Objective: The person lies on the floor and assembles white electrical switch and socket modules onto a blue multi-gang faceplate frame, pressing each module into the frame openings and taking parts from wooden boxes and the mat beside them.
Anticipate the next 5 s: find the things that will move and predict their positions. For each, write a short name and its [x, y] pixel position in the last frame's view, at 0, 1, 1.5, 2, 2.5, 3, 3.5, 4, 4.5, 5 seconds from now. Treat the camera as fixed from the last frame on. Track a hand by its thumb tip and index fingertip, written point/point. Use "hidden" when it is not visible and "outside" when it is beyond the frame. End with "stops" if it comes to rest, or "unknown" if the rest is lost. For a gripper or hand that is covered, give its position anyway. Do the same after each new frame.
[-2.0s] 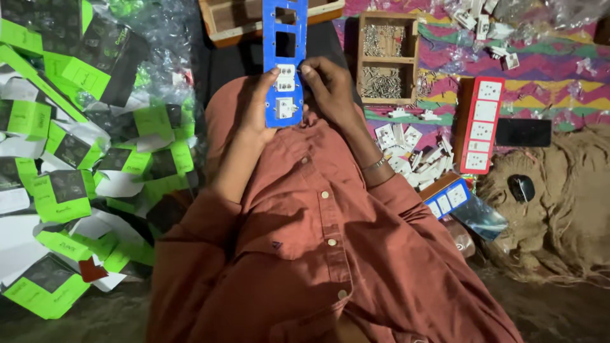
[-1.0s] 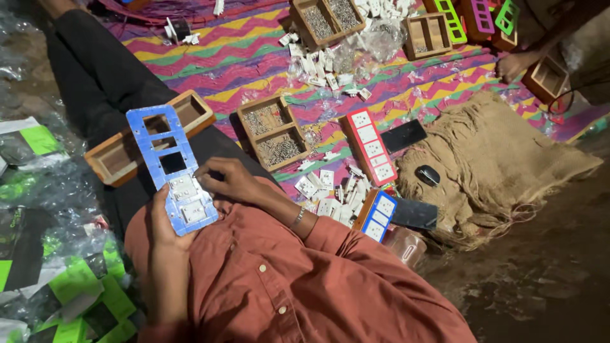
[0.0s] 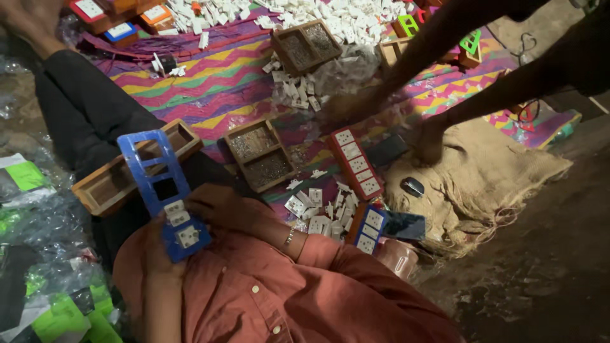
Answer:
blue faceplate with white switch modules: [165, 192] [173, 189] [174, 189] [174, 189] [175, 189] [182, 185] [183, 184] [181, 186] [177, 187] [172, 189]
left hand: [160, 214]/[173, 207] [172, 210]/[188, 204] [172, 209]/[189, 203] [173, 211]/[196, 205] [175, 211]/[190, 205] [184, 210]/[195, 204] [188, 205]/[198, 199] [182, 203]/[200, 198] [176, 210]/[198, 202] [169, 211]/[193, 200]
right hand: [189, 208]/[188, 201] [196, 203]/[194, 198] [197, 203]/[196, 197] [197, 203]/[197, 197] [200, 204]/[196, 197] [204, 201]/[200, 193] [203, 201]/[201, 194] [205, 202]/[199, 197] [271, 286]/[268, 292] [201, 195]/[201, 190]

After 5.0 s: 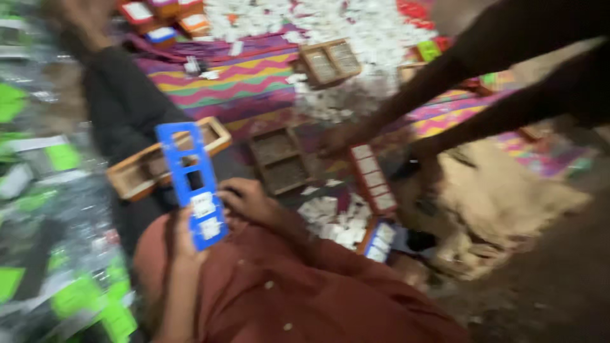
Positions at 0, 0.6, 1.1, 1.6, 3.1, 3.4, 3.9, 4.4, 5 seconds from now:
blue faceplate with white switch modules: [193, 183] [195, 182] [198, 181] [201, 179] [205, 180] stops
left hand: [187, 204]/[210, 196] [190, 203]/[211, 200] [192, 203]/[215, 200] stops
right hand: [219, 191]/[219, 187] [214, 198]/[213, 194] [216, 199]/[215, 194] [219, 198]/[221, 195] [223, 197]/[218, 190] [222, 197]/[222, 191] [223, 199]/[222, 191] [224, 198]/[225, 192] [229, 201]/[226, 188]

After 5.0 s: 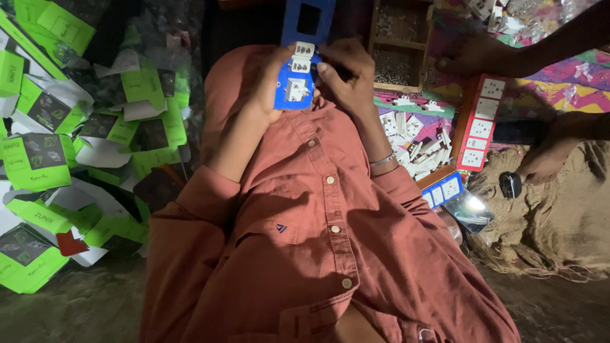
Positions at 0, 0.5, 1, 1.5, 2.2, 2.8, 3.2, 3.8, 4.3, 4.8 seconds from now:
blue faceplate with white switch modules: [308, 27] [300, 18] [291, 28] [271, 33] [252, 10] outside outside outside outside outside
left hand: [289, 46]/[311, 60] [280, 38]/[310, 53] [277, 37]/[305, 50] [261, 41]/[289, 46] [244, 38]/[277, 41] [238, 41]/[265, 35] [244, 35]/[273, 39] [234, 38]/[264, 38] [240, 41]/[268, 41] [234, 36]/[270, 39]
right hand: [321, 66]/[325, 48] [327, 68]/[325, 44] [339, 65]/[340, 65] [310, 111]/[305, 102] [302, 114]/[297, 103] [296, 112]/[293, 100] [285, 107]/[285, 104] [375, 63]/[379, 62] [367, 23]/[378, 20] [376, 2]/outside

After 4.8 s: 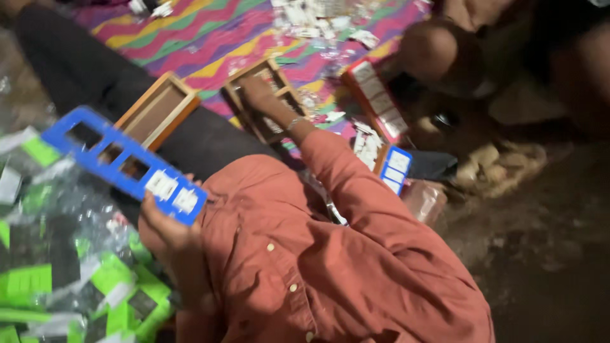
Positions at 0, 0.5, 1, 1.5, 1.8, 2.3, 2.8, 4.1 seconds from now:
blue faceplate with white switch modules: [129, 166] [125, 166] [131, 164] [151, 158] [156, 157] [153, 158] stops
left hand: [142, 195]/[173, 174] [137, 194]/[166, 173] [141, 194]/[167, 175] [198, 205]/[156, 189] [207, 201]/[164, 183] [196, 207]/[166, 194] [159, 189]/[174, 173] [168, 193]/[176, 181]
right hand: [236, 86]/[236, 84] [234, 97]/[229, 96] [234, 81]/[235, 79] [176, 176]/[172, 171] [192, 171]/[189, 167] [183, 173]/[180, 169] [180, 173]/[192, 169] [192, 176]/[186, 172]

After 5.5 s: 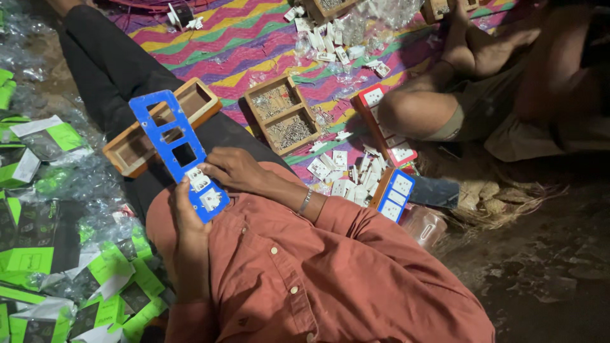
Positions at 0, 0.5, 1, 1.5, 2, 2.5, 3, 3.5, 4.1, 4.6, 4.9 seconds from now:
blue faceplate with white switch modules: [181, 155] [161, 158] [164, 157] [161, 158] [148, 153] [243, 156] stops
left hand: [183, 180]/[195, 170] [160, 180]/[178, 161] [206, 209]/[168, 190] [172, 195]/[188, 183] [158, 192]/[191, 172] [244, 181]/[219, 166] [243, 183]/[225, 161] [242, 184]/[225, 165] [242, 183]/[227, 166] [246, 189]/[226, 166] [244, 191]/[231, 175]
right hand: [202, 170]/[212, 169] [208, 179]/[189, 168] [214, 186]/[188, 160] [236, 178]/[206, 155] [259, 170]/[231, 161] [283, 144]/[290, 134] [294, 126]/[299, 120] [290, 156]/[291, 158] [248, 179]/[260, 183] stops

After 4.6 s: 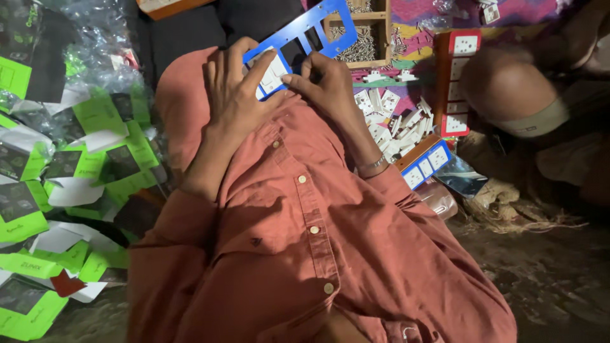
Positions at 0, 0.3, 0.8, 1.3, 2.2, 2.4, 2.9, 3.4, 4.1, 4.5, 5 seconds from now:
blue faceplate with white switch modules: [291, 54] [292, 53] [288, 46] [287, 39] [299, 39] [300, 40] [282, 26] [264, 13] [286, 11] [287, 17] [286, 19]
left hand: [282, 90]/[272, 52] [278, 91]/[272, 65] [274, 83]/[253, 76] [276, 87]/[264, 62] [280, 87]/[281, 70] [280, 87]/[282, 71] [274, 77]/[277, 62] [263, 70]/[259, 55] [263, 64]/[262, 43] stops
right hand: [284, 78]/[308, 84] [283, 78]/[304, 87] [283, 79]/[312, 75] [284, 70]/[311, 64] [292, 73]/[318, 63] [293, 74]/[318, 63] [328, 48]/[332, 50] outside [334, 10]/[337, 10] [289, 51]/[290, 42] [280, 55]/[282, 45]

